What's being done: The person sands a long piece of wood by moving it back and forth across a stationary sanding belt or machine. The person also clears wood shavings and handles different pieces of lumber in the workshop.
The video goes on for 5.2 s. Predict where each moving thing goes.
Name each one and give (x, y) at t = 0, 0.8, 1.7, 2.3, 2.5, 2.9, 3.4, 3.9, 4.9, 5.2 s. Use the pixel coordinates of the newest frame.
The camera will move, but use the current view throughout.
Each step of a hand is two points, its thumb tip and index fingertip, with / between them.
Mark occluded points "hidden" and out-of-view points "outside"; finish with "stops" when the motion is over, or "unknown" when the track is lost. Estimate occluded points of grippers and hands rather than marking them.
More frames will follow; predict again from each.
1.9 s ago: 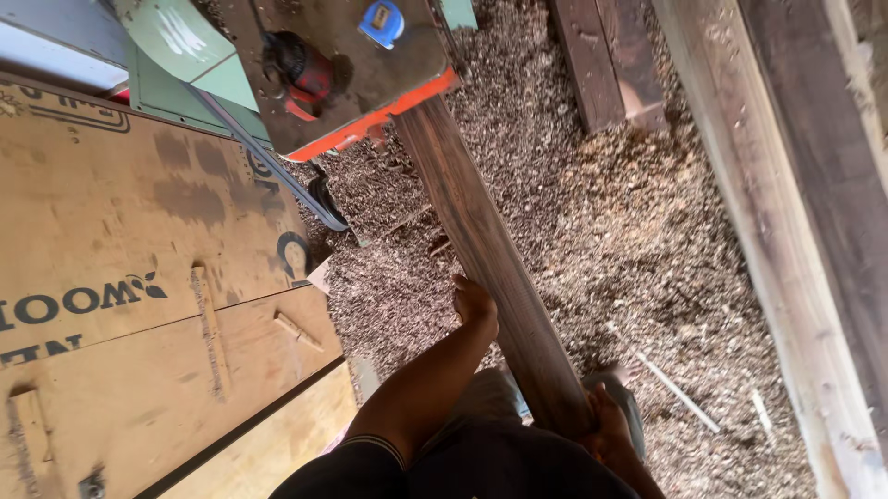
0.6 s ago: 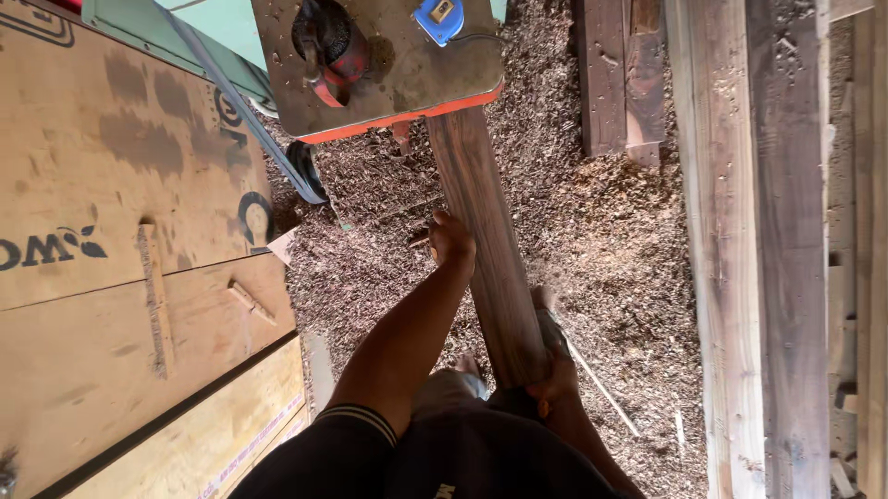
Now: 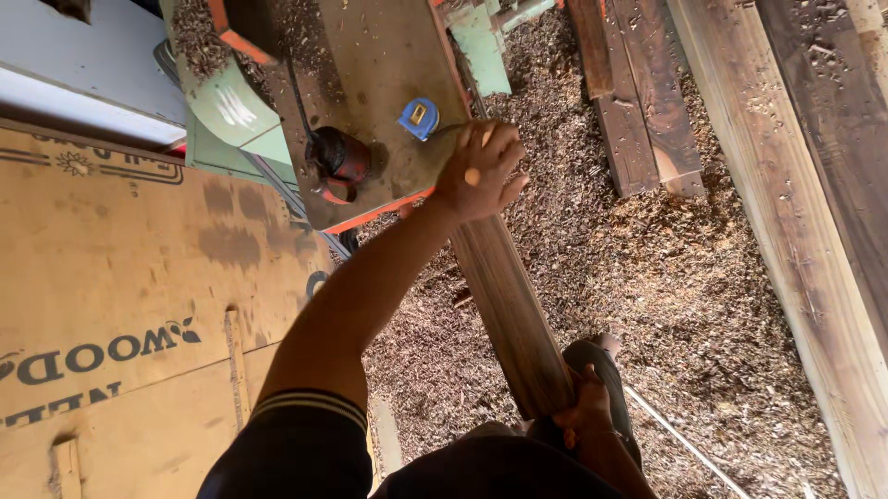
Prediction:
dark wooden plank: (511, 312) (500, 295) (485, 275) (476, 252) (474, 248) (469, 240) (448, 152) hidden hidden hidden
long wooden stick with black rag tip: (591, 49) (591, 49) (591, 49) (591, 49) (591, 49) (591, 49) (591, 49) (591, 49) (619, 101) (622, 226)
left hand: (522, 177)/(517, 150) (516, 183)/(502, 154) (512, 172)/(500, 157) (516, 166)/(503, 157) (517, 163)/(504, 156) (518, 159)/(505, 154) (522, 151)/(511, 146) (513, 150)/(502, 145) (509, 162)/(499, 154) (510, 171)/(498, 160)
right hand: (586, 364)/(551, 362) (568, 329)/(539, 333) (535, 293)/(520, 292) (519, 256)/(504, 254) (516, 246)/(500, 241) (499, 225)/(490, 229) (487, 216)/(472, 210) (539, 164)/(523, 158) (655, 235)/(656, 236) (723, 388)/(740, 397)

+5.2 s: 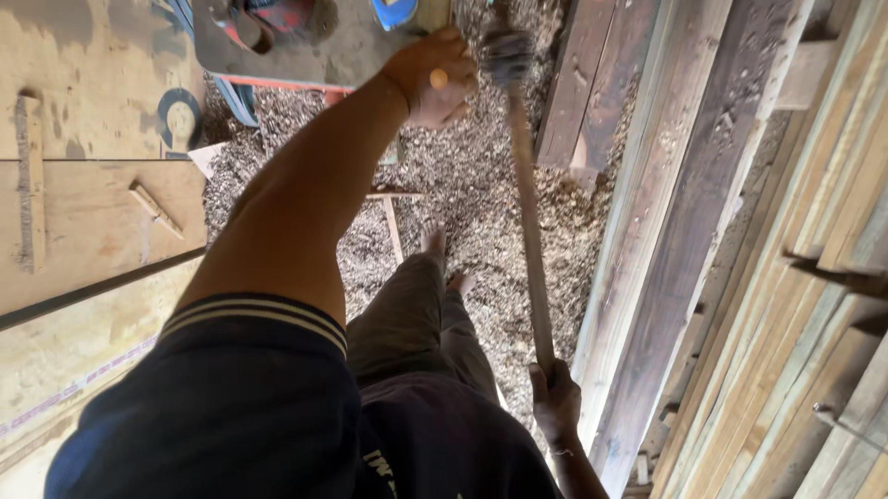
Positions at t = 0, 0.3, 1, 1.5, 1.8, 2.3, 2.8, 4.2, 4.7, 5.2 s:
long wooden stick with black rag tip: (527, 208) (458, 190) (469, 179) (441, 154) (449, 139) (442, 112) (416, 185) (422, 47) (426, 29) hidden
right hand: (534, 362)/(541, 369) (468, 283)/(482, 284) (467, 292)/(480, 294) (443, 237)/(436, 250) (455, 231)/(447, 256) (440, 197)/(430, 209) (450, 276)/(450, 287) (414, 141)/(405, 154) (421, 141)/(412, 154) (438, 117)/(425, 142)

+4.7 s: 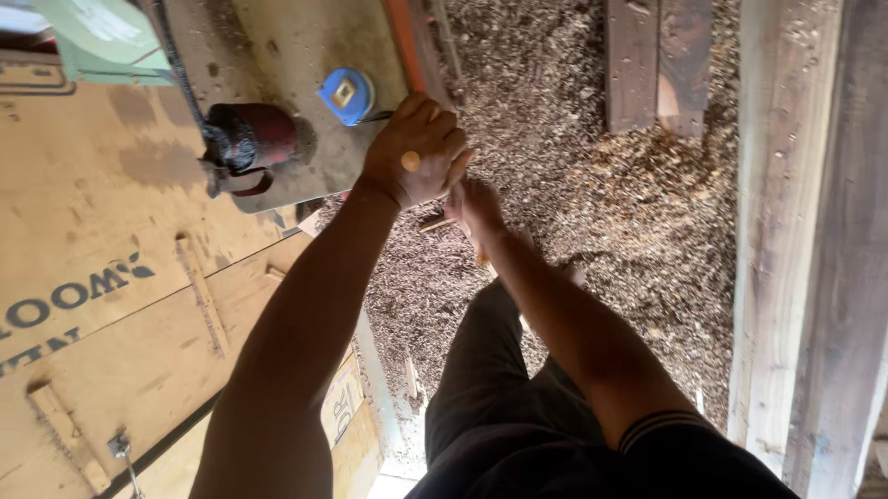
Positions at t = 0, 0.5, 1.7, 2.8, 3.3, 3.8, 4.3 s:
long wooden stick with black rag tip: (427, 62) hidden (462, 202) outside (501, 244) (428, 79) (470, 235)
right hand: (456, 177)/(452, 193) (465, 148)/(462, 176) (470, 315)/(474, 331) outside (576, 278)/(582, 290) (458, 189)/(460, 209) (490, 313)/(484, 330)

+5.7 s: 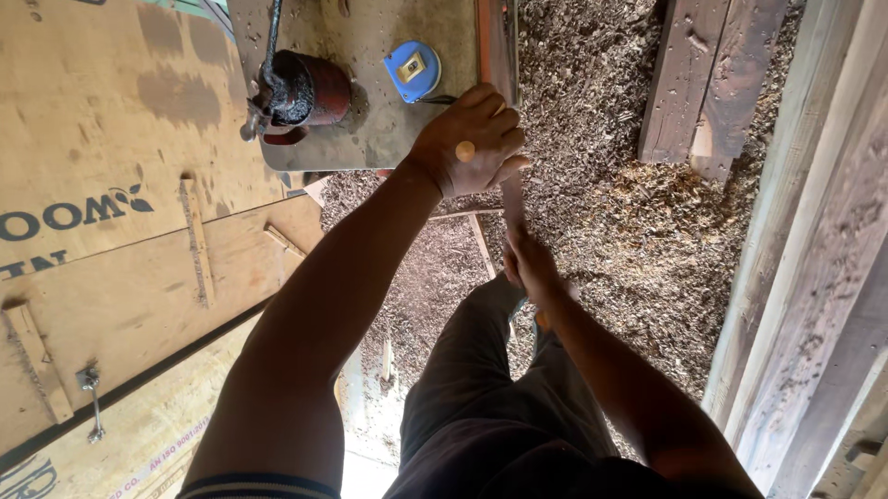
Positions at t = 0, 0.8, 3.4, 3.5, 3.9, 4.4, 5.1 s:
long wooden stick with black rag tip: (512, 187) (499, 196) (497, 299) (524, 292) (861, 266) (850, 332) (672, 319)
red oil can with long spout: (308, 91) (308, 91) hidden hidden (440, 298) (493, 144) (458, 129)
right hand: (515, 228)/(510, 258) (494, 213)/(482, 235) (620, 476)/(632, 498) (650, 491)/outside outside outside (633, 461)/(614, 477)

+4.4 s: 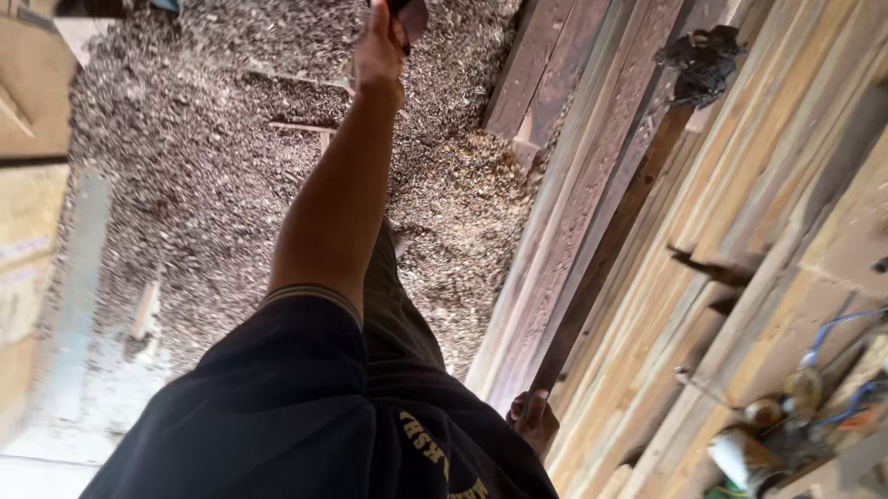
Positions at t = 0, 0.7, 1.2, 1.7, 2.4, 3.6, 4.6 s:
long wooden stick with black rag tip: (624, 215) (496, 245) (476, 271) (467, 278) (463, 278) (449, 274) (411, 213)
red oil can with long spout: (408, 17) outside outside outside outside outside outside
left hand: (376, 7)/(395, 34) outside/(361, 3) outside outside outside outside outside
right hand: (544, 386)/(514, 402) (460, 353)/(443, 368) (443, 352)/(428, 366) (442, 350)/(424, 367) (439, 343)/(422, 365) (431, 343)/(416, 367) (423, 334)/(421, 340)

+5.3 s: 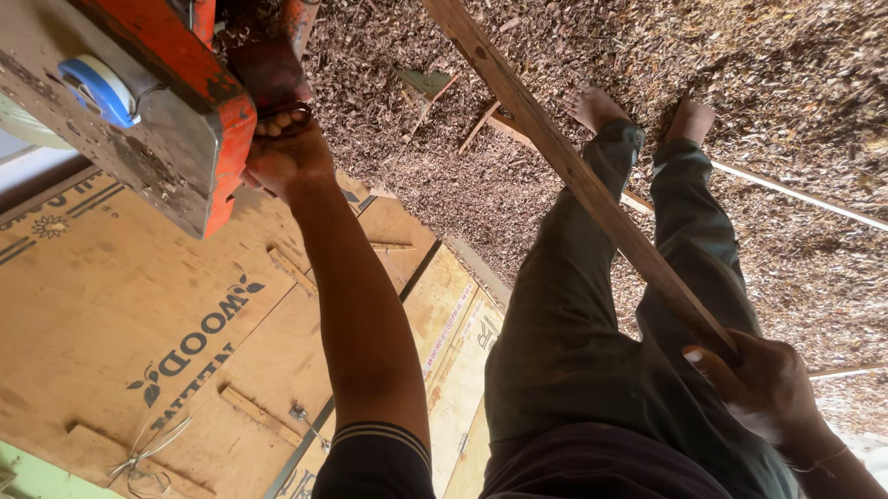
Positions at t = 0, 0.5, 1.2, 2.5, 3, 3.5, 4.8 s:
long wooden stick with black rag tip: (580, 180) (444, 125) (409, 97) (335, 133) (359, 138) (380, 143) (408, 180)
red oil can with long spout: (266, 76) (365, 209) (130, 206) (117, 196) stops
left hand: (233, 132)/(256, 134) (298, 253)/(335, 253) (92, 287)/(155, 275) (278, 98)/(256, 35) (257, 89)/(240, 48) (256, 94)/(236, 45) (259, 100)/(204, 23)
right hand: (687, 351)/(701, 347) (600, 239)/(620, 267) (466, 156)/(480, 168) (336, 143)/(359, 164) (289, 118)/(302, 99) (448, 239)/(458, 255) (474, 233)/(485, 243)

